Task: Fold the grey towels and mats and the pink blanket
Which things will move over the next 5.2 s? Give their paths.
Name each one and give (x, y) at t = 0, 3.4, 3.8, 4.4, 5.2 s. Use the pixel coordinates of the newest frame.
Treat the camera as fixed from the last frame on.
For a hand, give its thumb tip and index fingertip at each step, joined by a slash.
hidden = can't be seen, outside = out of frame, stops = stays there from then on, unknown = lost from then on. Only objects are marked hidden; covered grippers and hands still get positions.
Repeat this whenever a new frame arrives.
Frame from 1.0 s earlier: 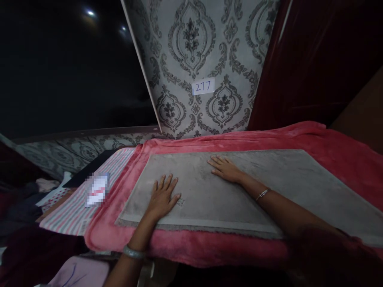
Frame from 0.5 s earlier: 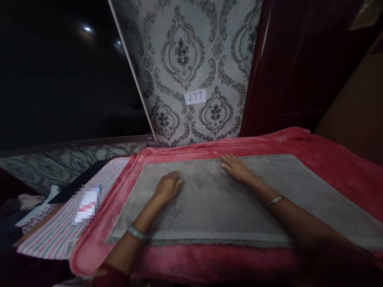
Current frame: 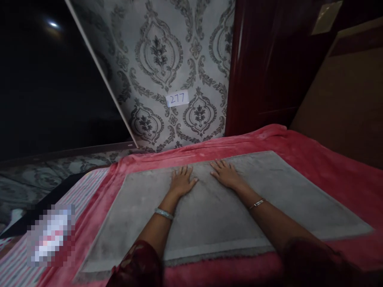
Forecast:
grey towel: (209, 204) (209, 204) (209, 212) (209, 210) (206, 207)
left hand: (197, 179)/(191, 168) (108, 241)/(110, 225) (98, 249)/(95, 256) (100, 252)/(94, 264) (94, 259)/(87, 272)

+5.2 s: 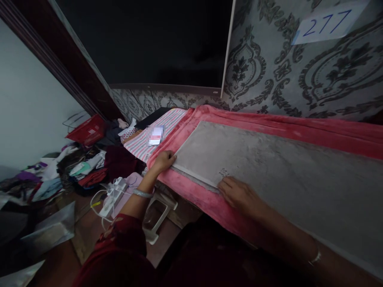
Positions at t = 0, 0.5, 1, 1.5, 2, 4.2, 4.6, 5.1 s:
left hand: (174, 157)/(171, 161) (174, 156)/(170, 160) (189, 136)/(186, 140) (200, 118)/(197, 120) (199, 122)/(196, 124) (240, 166)/(246, 150) (200, 162)/(192, 149) (197, 156)/(190, 147)
right hand: (224, 189)/(223, 197) (225, 189)/(221, 196) (210, 202)/(200, 180) (212, 201)/(201, 178) (231, 160)/(226, 146) (233, 159)/(231, 148) unknown

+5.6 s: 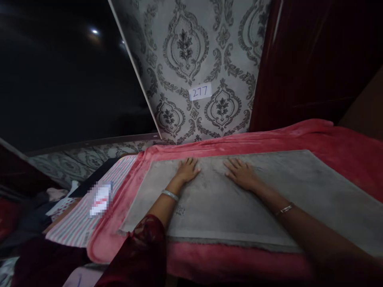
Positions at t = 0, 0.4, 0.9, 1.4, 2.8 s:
left hand: (199, 169)/(196, 159) (198, 171)/(196, 162) (198, 173)/(200, 164) (197, 172)/(199, 164) (231, 164)/(231, 155)

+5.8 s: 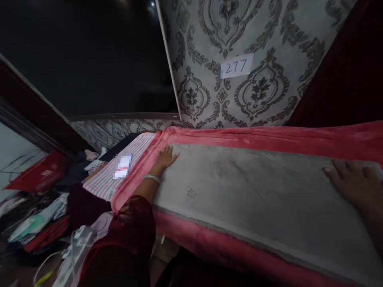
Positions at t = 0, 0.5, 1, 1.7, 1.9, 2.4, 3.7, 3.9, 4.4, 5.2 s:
grey towel: (250, 191) (250, 191) (250, 191) (234, 187) (232, 187) (228, 188) (245, 187) stops
left hand: (177, 153)/(172, 147) (169, 168)/(167, 156) (167, 185)/(169, 180) (157, 193)/(154, 198) (158, 189)/(158, 193) (146, 190)/(146, 192) (179, 156)/(181, 147) (196, 157)/(197, 148) (196, 159)/(197, 150) (225, 162)/(232, 155)
right hand: (329, 168)/(335, 154) (317, 164)/(323, 157) (223, 189)/(216, 175) (184, 190)/(177, 184) (176, 201)/(167, 197) (172, 216)/(162, 206) (210, 161)/(206, 151) (207, 164)/(204, 155) (204, 214)/(192, 196) (238, 185)/(230, 170)

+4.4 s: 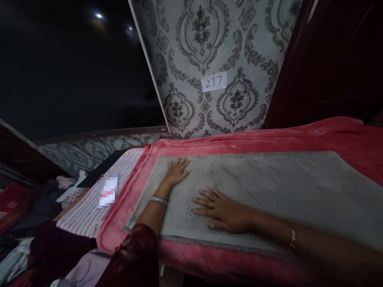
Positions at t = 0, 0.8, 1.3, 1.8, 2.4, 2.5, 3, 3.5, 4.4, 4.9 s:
left hand: (190, 171)/(190, 161) (219, 171)/(224, 162) (225, 165)/(228, 158) (254, 164)/(256, 157) (261, 178)/(264, 166) (267, 196)/(272, 181) (251, 239)/(267, 226) (212, 229)/(220, 209) (181, 234)/(185, 234) (172, 233)/(176, 231)
right hand: (208, 231)/(193, 213) (235, 192)/(225, 178) (271, 196)/(251, 183) (270, 187)/(258, 172) (336, 224)/(299, 215) (321, 204)/(293, 192) (289, 202)/(275, 186) (246, 229)/(230, 208) (220, 240)/(216, 242) (210, 230)/(208, 234)

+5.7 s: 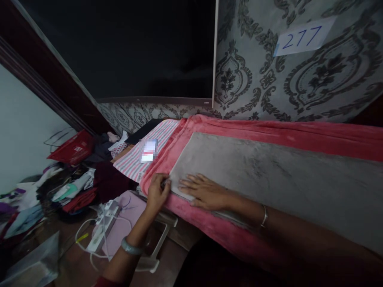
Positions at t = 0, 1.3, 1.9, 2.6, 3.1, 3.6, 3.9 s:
grey towel: (272, 183) (289, 191) (293, 192) stops
left hand: (169, 180)/(170, 178) (164, 181)/(165, 176) (214, 144)/(213, 136) (212, 143)/(212, 135) (210, 141)/(206, 133) (207, 138)/(200, 132) (222, 136)/(216, 132)
right hand: (188, 204)/(179, 188) (201, 197)/(194, 178) (220, 197)/(211, 178) (235, 198)/(219, 180) (268, 164)/(265, 151) (272, 190)/(263, 169) (308, 205)/(285, 180)

